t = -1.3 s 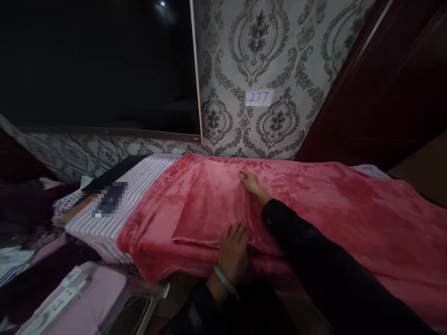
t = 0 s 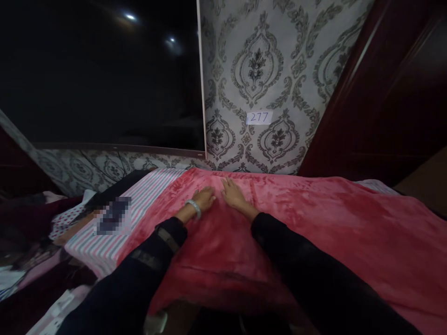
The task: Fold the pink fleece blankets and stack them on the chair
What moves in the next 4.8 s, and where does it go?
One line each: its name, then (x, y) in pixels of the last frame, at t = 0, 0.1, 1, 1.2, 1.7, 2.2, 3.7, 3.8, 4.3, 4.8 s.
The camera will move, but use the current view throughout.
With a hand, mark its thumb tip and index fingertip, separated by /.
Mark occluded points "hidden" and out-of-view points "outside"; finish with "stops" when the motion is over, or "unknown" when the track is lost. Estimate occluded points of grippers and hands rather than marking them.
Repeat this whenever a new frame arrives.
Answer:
folded pink fleece blanket: (218, 228) (220, 225) (221, 226) (220, 228) (232, 224) (225, 214) (231, 220) stops
left hand: (214, 199)/(216, 192) (217, 194)/(217, 188) (216, 186)/(218, 182) (215, 188)/(216, 182) (218, 188)/(218, 183) (219, 215)/(221, 204) (246, 244)/(249, 246) (244, 237)/(243, 242) (242, 226)/(238, 231) (257, 271)/(260, 263)
right hand: (221, 191)/(221, 179) (223, 189)/(222, 180) (224, 185)/(222, 177) (217, 189)/(216, 182) (248, 194)/(251, 187) (228, 220)/(230, 205) (283, 284)/(261, 256) (281, 285)/(260, 257) (267, 264)/(261, 264) (273, 256)/(264, 243)

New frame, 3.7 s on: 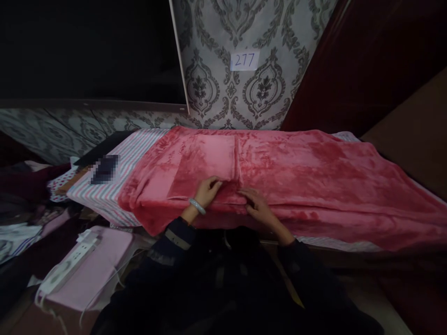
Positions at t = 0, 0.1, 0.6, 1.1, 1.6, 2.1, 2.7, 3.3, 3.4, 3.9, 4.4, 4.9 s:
left hand: (221, 182)/(223, 184) (219, 176)/(219, 181) (216, 166)/(213, 171) (227, 197)/(231, 193) (202, 194)/(203, 186) (198, 186)/(200, 187) (187, 178)/(187, 172) (188, 192)/(190, 192) (188, 191)/(190, 192) (185, 189)/(188, 189) (220, 199)/(224, 187) (217, 189)/(221, 181)
right hand: (247, 206)/(234, 191) (246, 207)/(233, 192) (237, 194)/(233, 195) (241, 188)/(236, 182) (236, 193)/(228, 183) (238, 183)/(232, 182) (225, 172)/(218, 162) (242, 191)/(240, 194) (242, 189)/(241, 192) (242, 188)/(240, 187) (242, 188)/(237, 187) (236, 194)/(229, 188)

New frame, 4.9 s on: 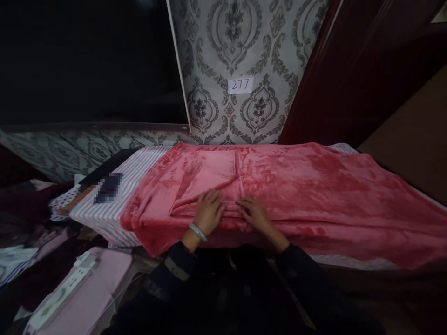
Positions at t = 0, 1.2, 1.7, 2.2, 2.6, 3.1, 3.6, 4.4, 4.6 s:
left hand: (221, 205)/(225, 196) (233, 210)/(235, 204) (234, 195)/(234, 196) (241, 205)/(240, 205) (227, 209)/(226, 206) (193, 205)/(195, 209) (204, 210)/(208, 205) (218, 211)/(225, 204) (232, 213)/(236, 196)
right hand: (240, 209)/(233, 204) (244, 209)/(235, 207) (242, 208)/(236, 203) (243, 208)/(237, 195) (245, 207)/(239, 202) (247, 205)/(241, 200) (245, 212)/(240, 208) stops

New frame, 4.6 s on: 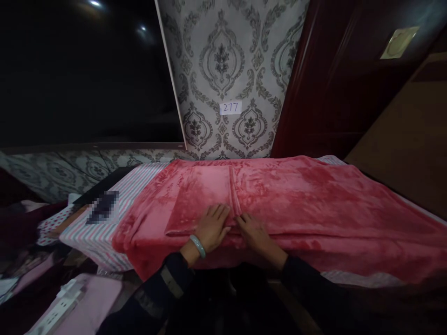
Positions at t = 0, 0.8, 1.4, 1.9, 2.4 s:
left hand: (227, 230)/(231, 212) (243, 252)/(239, 223) (243, 251)/(240, 222) (243, 247)/(240, 222) (244, 246)/(239, 222)
right hand: (241, 229)/(234, 223) (223, 180)/(223, 174) (220, 189)/(221, 179) (227, 202)/(224, 193) (227, 215)/(225, 203)

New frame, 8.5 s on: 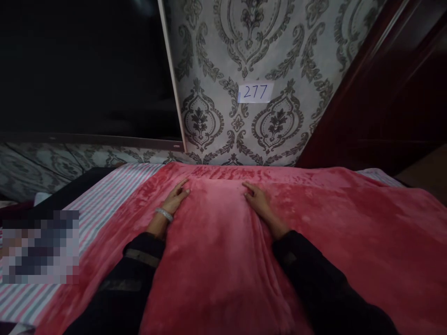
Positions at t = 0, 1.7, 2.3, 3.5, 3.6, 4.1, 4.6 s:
left hand: (191, 190)/(188, 180) (186, 202)/(182, 192) (179, 241)/(172, 217) (168, 277)/(159, 245) (169, 279)/(159, 246) (176, 283)/(164, 246) (167, 272)/(157, 236)
right hand: (245, 193)/(241, 182) (246, 210)/(249, 192) (260, 233)/(260, 212) (287, 323)/(265, 296) (287, 311)/(261, 296) (285, 318)/(266, 295) (276, 315)/(257, 298)

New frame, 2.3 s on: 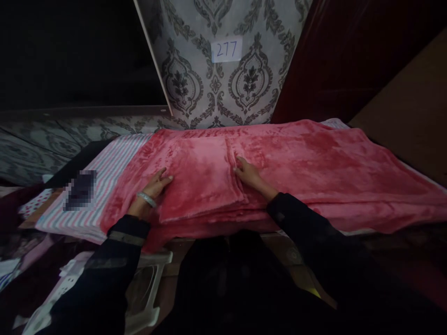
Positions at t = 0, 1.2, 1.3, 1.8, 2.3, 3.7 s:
folded pink fleece blanket: (203, 175) (200, 175) (200, 175) (201, 175) (198, 174) (200, 156)
left hand: (176, 178)/(168, 168) (171, 195)/(162, 184) (172, 195)/(162, 184) (177, 197)/(166, 183) (170, 195)/(159, 178) (231, 149)/(228, 142)
right hand: (233, 169)/(234, 157) (243, 204)/(230, 193) (243, 198)/(229, 194) (243, 205)/(233, 196) (239, 206)/(228, 200) (244, 200)/(237, 190)

